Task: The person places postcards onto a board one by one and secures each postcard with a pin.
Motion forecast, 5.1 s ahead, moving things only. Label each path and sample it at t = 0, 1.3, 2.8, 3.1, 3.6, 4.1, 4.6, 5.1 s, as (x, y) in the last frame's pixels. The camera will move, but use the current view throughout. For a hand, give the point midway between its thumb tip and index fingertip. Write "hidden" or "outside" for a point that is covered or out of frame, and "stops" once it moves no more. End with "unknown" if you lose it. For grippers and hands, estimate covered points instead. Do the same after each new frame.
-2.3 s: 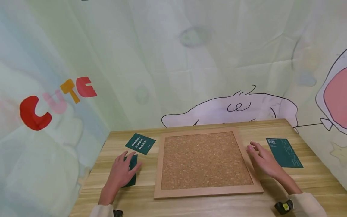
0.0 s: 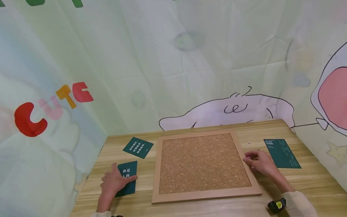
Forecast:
teal postcard with large white characters (你是人间四月天): (126, 178) (126, 171) (166, 155) (169, 153) (172, 153) stops
left hand: (120, 169) (120, 161) (159, 146) (162, 145) (164, 145) (164, 145) stops

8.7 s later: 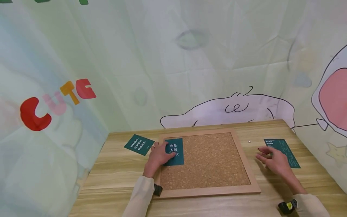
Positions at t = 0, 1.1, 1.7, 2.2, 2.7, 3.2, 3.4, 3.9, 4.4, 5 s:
small metal thumbtack: hidden (258, 158) (250, 150) (229, 139) (208, 137) (191, 138) (186, 138) (182, 140) stops
right hand: (250, 152) (251, 157) (242, 149) (222, 139) (201, 137) (185, 137) (181, 138) (176, 140) stops

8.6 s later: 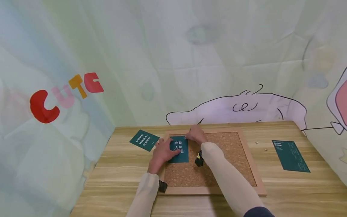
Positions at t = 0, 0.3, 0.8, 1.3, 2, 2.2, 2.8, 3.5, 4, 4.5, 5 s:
left hand: (170, 144) (170, 144) (170, 144) (170, 144) (170, 144) (170, 144) (170, 144) (170, 145) (170, 144) (160, 138) (141, 136)
right hand: (181, 137) (181, 137) (180, 137) (184, 132) (218, 128) (225, 130) (237, 144) (238, 151) stops

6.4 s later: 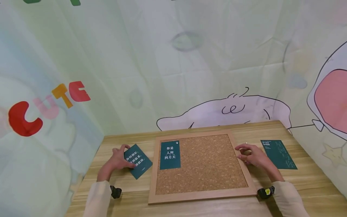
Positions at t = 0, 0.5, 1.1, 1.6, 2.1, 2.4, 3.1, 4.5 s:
teal postcard with three lines of smaller white text (你特别好): (137, 161) (134, 161) (138, 155) (142, 150) (158, 147) (172, 148) (191, 153) (198, 153)
left hand: (127, 156) (125, 153) (129, 147) (134, 141) (151, 139) (165, 140) (185, 144) (191, 145)

